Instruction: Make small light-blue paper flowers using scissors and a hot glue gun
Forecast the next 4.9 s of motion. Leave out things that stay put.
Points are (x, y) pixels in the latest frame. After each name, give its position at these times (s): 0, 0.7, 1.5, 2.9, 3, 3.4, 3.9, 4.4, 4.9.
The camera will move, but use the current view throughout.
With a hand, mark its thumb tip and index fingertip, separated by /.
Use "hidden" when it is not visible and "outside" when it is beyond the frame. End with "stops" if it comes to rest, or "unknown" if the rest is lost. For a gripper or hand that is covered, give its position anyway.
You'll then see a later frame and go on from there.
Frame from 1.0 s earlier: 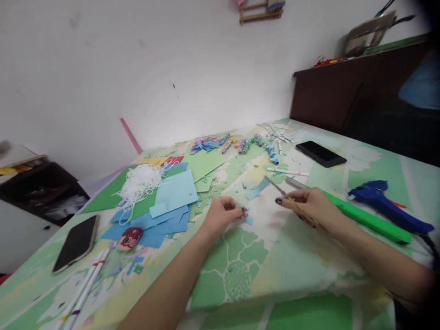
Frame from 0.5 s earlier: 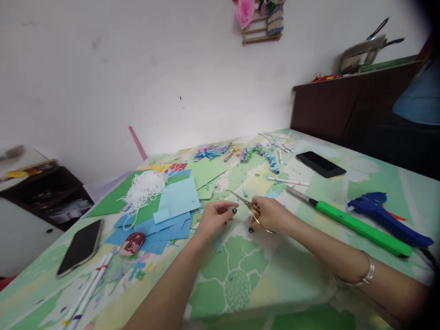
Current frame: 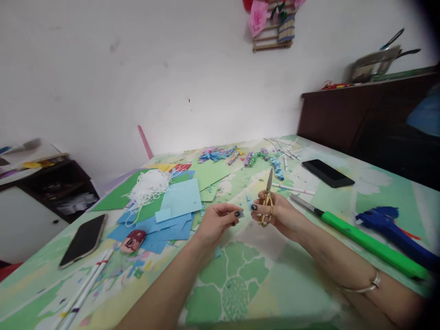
gold-handled scissors: (267, 197) (267, 198) (260, 210) (265, 203) stops
left hand: (241, 213)/(242, 210) (240, 209)/(237, 209) (247, 215)/(249, 216) (244, 211)/(245, 211) (244, 210)/(245, 210) (246, 212)/(248, 210) (249, 213)/(247, 201) (251, 215)/(252, 208) (244, 208)/(247, 206)
right hand: (256, 208)/(262, 200) (255, 207)/(261, 202) (251, 217)/(253, 208) (251, 213)/(259, 207) (251, 211)/(260, 206) (251, 210)/(259, 206) (250, 210)/(257, 206) (252, 213)/(257, 207) (253, 210)/(259, 207)

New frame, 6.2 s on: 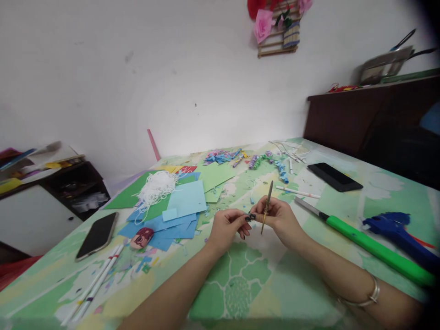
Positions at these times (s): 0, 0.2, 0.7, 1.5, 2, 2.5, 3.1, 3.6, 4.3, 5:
gold-handled scissors: (266, 208) (268, 207) (263, 206) (256, 217) (258, 218) (258, 220) (259, 215) (265, 216) stops
small light-blue paper piece: (250, 216) (249, 216) (243, 208) (241, 208) (240, 209) (238, 211) (239, 213) (253, 217) stops
left hand: (251, 215)/(251, 224) (251, 216)/(252, 222) (245, 209)/(247, 211) (244, 209)/(247, 211) (242, 210)/(245, 216) (240, 214)/(244, 219) (241, 214)/(243, 219) (246, 219)/(254, 216) (252, 218)/(252, 220) (250, 218)/(249, 221)
right hand: (253, 215)/(262, 213) (253, 214)/(263, 213) (252, 209)/(256, 211) (245, 223)/(255, 224) (246, 225)/(258, 227) (248, 229)/(260, 229) (252, 224)/(263, 226) (256, 218)/(256, 225) (255, 220)/(255, 222) (255, 220)/(257, 225)

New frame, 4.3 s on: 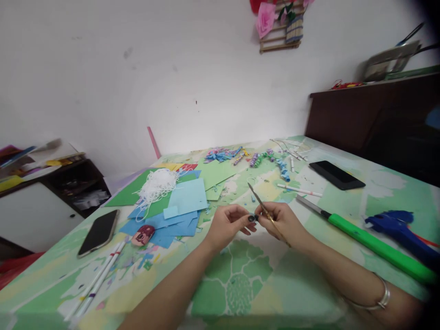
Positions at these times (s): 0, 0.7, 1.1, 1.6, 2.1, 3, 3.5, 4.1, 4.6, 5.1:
gold-handled scissors: (267, 214) (264, 216) (261, 220) (259, 221) (260, 223) (259, 223) (259, 224) (262, 216) (262, 217) (267, 211)
small light-blue paper piece: (254, 218) (253, 217) (243, 207) (245, 209) (245, 210) (241, 213) (240, 215) (242, 215) (249, 221) (251, 212)
left hand: (254, 216)/(254, 218) (253, 216)/(251, 220) (243, 207)/(243, 208) (246, 208)/(245, 210) (246, 208)/(246, 211) (243, 212)/(243, 213) (242, 215)/(243, 216) (243, 215)/(243, 218) (253, 222)/(250, 224) (252, 212)/(253, 216)
right hand: (257, 218)/(257, 220) (257, 218)/(259, 223) (254, 224)/(266, 228) (252, 224)/(263, 229) (254, 222)/(262, 229) (255, 224)/(265, 230) (254, 226)/(266, 233) (253, 218)/(262, 230) (252, 223)/(253, 223) (253, 211)/(255, 212)

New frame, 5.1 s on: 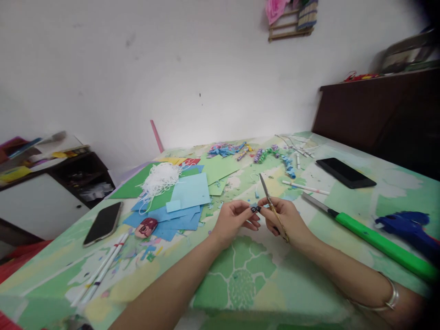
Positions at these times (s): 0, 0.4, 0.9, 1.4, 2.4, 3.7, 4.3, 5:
gold-handled scissors: (272, 208) (263, 215) (263, 216) (263, 216) (264, 216) stops
small light-blue paper piece: (256, 208) (247, 201) stops
left hand: (257, 208)/(258, 213) (249, 200)/(249, 204) (251, 202)/(251, 204) (251, 202)/(252, 204) (249, 203)/(254, 203) (246, 204)/(249, 205) stops
right hand: (257, 208)/(259, 209) (251, 219)/(268, 227) (250, 219)/(269, 227) (251, 218)/(268, 227) (251, 220)/(271, 230) (254, 225)/(276, 230) stops

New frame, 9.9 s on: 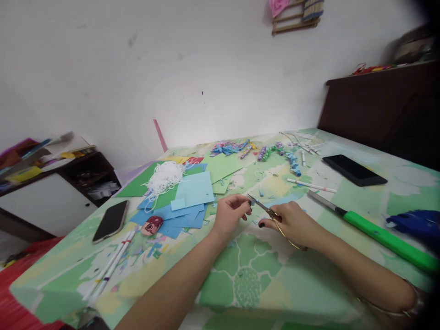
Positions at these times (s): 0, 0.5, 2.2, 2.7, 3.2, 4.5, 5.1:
gold-handled scissors: (272, 214) (273, 215) hidden (281, 234) stops
small light-blue paper piece: (252, 202) (251, 201) (251, 200) (264, 209) stops
left hand: (250, 205)/(253, 203) (250, 204)/(252, 203) (249, 202)/(252, 201) (260, 208)/(263, 209) (266, 210)/(271, 213) (265, 210)/(270, 216) (263, 209)/(267, 215)

